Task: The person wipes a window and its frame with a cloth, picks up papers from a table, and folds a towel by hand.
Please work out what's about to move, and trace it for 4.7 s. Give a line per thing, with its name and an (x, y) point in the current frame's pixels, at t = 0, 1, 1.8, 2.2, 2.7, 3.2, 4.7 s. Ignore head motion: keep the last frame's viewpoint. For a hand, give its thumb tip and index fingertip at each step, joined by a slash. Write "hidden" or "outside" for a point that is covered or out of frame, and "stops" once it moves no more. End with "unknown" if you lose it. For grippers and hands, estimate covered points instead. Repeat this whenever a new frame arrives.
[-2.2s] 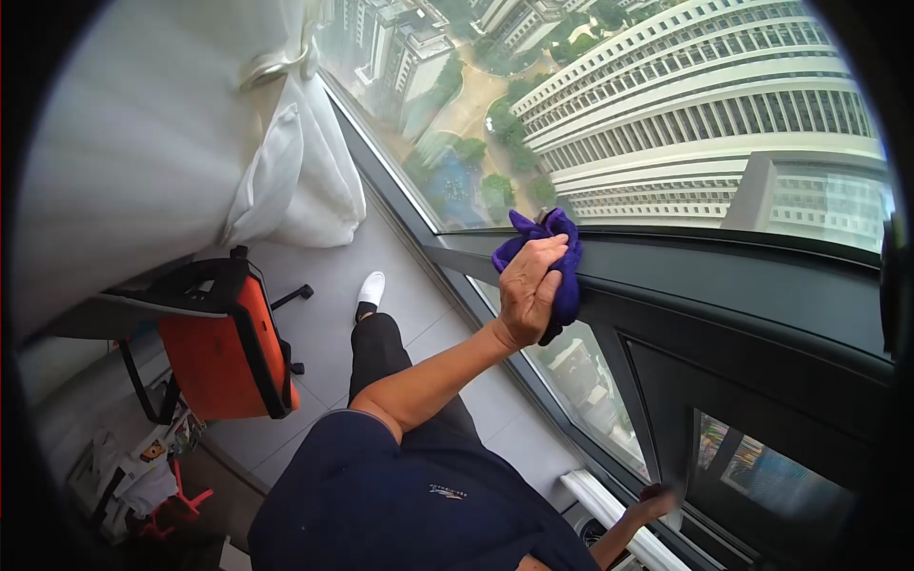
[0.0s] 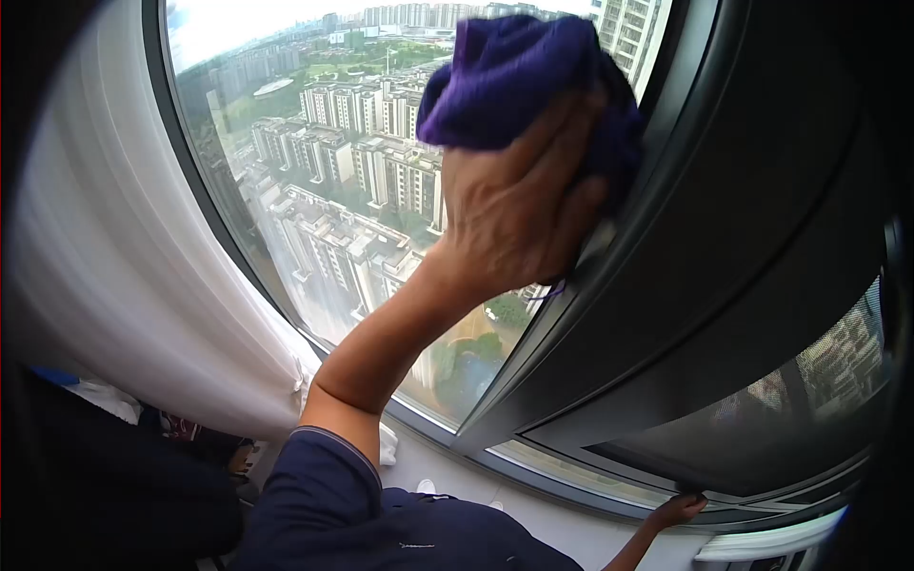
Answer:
purple cloth: (536, 107) (467, 26) (352, 58) (443, 326) (281, 235) (415, 244) (524, 197)
left hand: (593, 195)/(582, 125) outside (378, 27)/outside (468, 344)/(444, 305) (267, 220)/(269, 212) (465, 291)/(440, 238) (536, 117)/(514, 50)

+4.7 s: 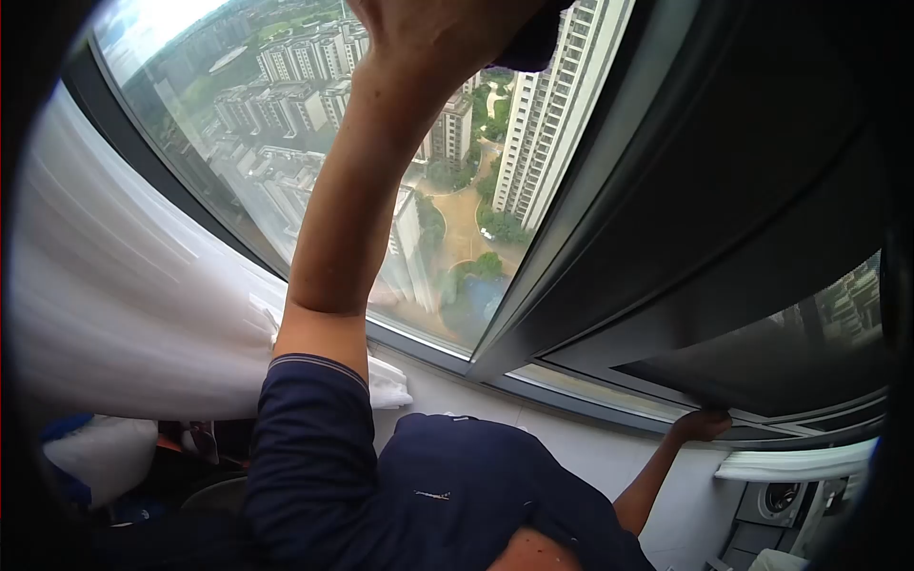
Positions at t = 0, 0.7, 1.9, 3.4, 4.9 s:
purple cloth: (528, 43) (462, 352) (603, 449) outside outside
left hand: outside (464, 355)/(459, 337) (605, 463)/(604, 456) unknown
right hand: (723, 409)/(720, 409) (718, 419)/(715, 415) (664, 518)/(660, 517) outside outside

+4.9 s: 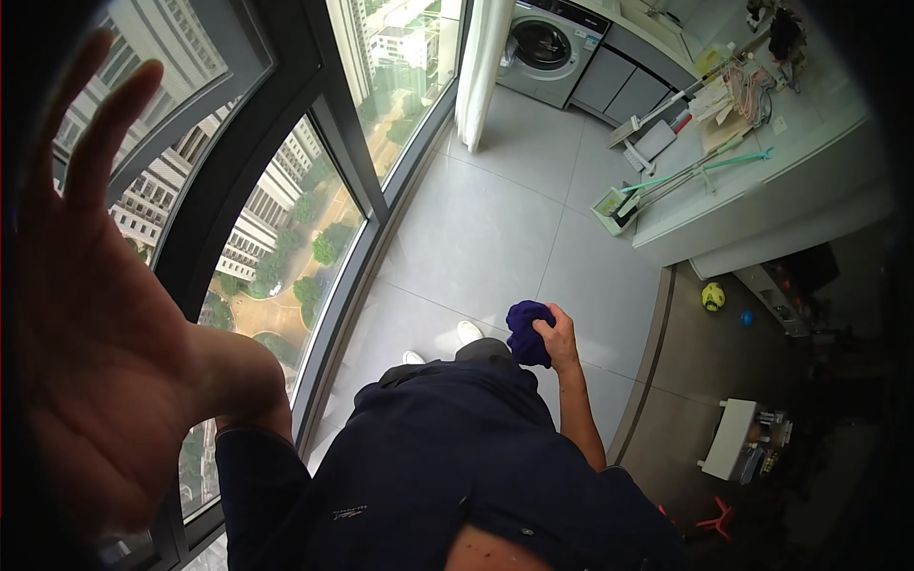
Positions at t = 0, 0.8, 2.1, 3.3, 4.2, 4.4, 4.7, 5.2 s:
purple cloth: (530, 333) (431, 278) (364, 237) (349, 281) (323, 340) (327, 342) (357, 263) (369, 227)
right hand: (537, 322)/(534, 312) (432, 258)/(428, 253) (363, 236)/(363, 223) (351, 285)/(346, 284) (330, 345)/(322, 341) (336, 334)/(328, 336) (363, 261)/(358, 261) (368, 220)/(367, 217)

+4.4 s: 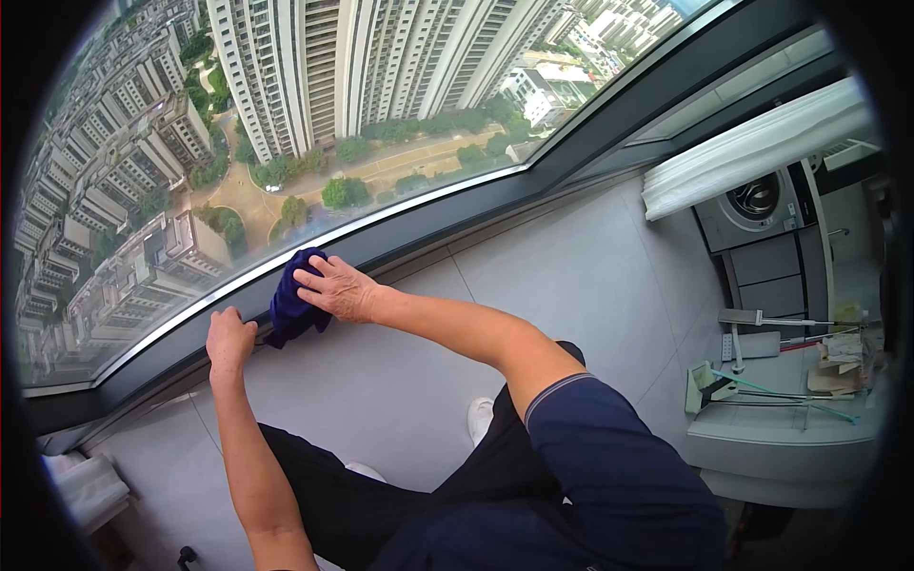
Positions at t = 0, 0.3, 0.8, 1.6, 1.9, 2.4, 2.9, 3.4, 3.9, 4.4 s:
purple cloth: (299, 295) (471, 211) (548, 179) outside (670, 55) hidden outside hidden hidden hidden
left hand: (254, 326)/(238, 322) (270, 326)/(238, 309) stops
right hand: (328, 297)/(311, 287) (484, 217)/(477, 210) (558, 168)/(559, 162) unknown

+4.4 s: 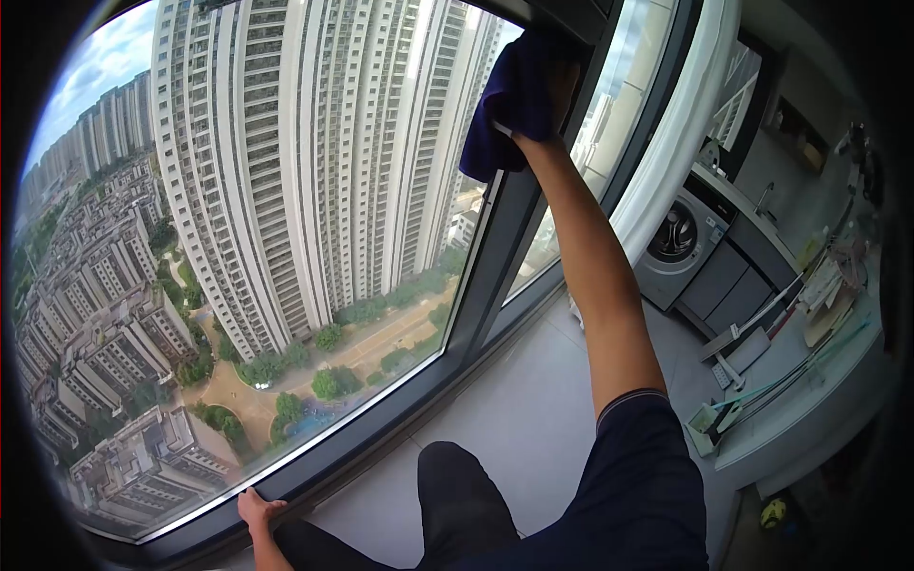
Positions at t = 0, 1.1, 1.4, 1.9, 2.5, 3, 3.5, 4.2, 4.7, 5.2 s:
purple cloth: (511, 100) (399, 397) (316, 450) (308, 470) (249, 515) (160, 559) (221, 529) hidden hidden hidden
left hand: (284, 506)/(255, 499) (281, 502)/(255, 494) (279, 502)/(255, 494) (339, 481)/(334, 454) (248, 509)/(241, 508) (150, 542)/(146, 546) (229, 522)/(211, 516) unknown
right hand: (504, 81)/(531, 44) (392, 411)/(401, 394) (319, 473)/(325, 459) (343, 423)/(345, 429) (357, 412)/(367, 414) (363, 409)/(373, 413) (361, 408)/(372, 411) (359, 410)/(368, 414) (361, 409)/(370, 412) (367, 408)/(376, 410)

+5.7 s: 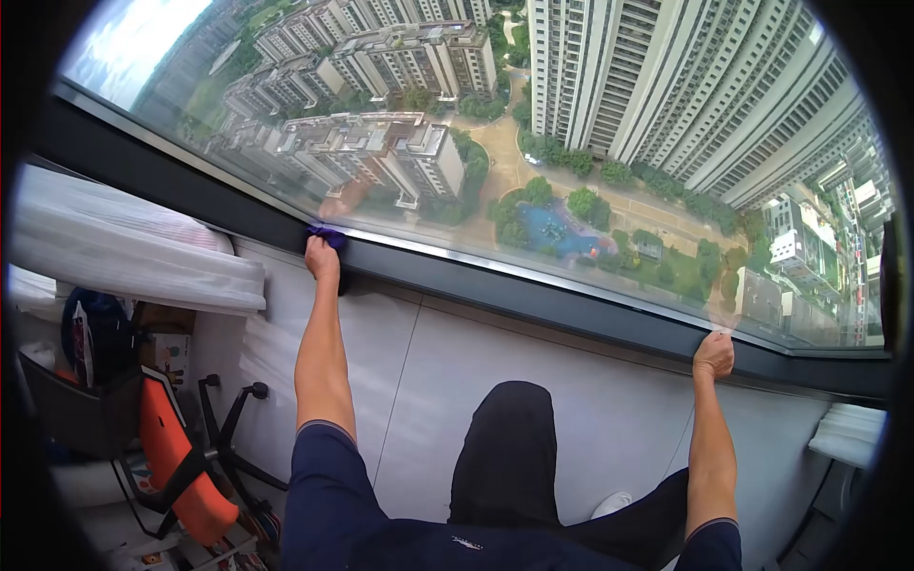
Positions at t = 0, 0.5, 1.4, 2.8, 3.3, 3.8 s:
purple cloth: (327, 240) (410, 282) (150, 128) (95, 118) (379, 195) (742, 318)
left hand: (328, 242)/(327, 240) (389, 244)/(391, 251) (85, 88)/(94, 85) unknown

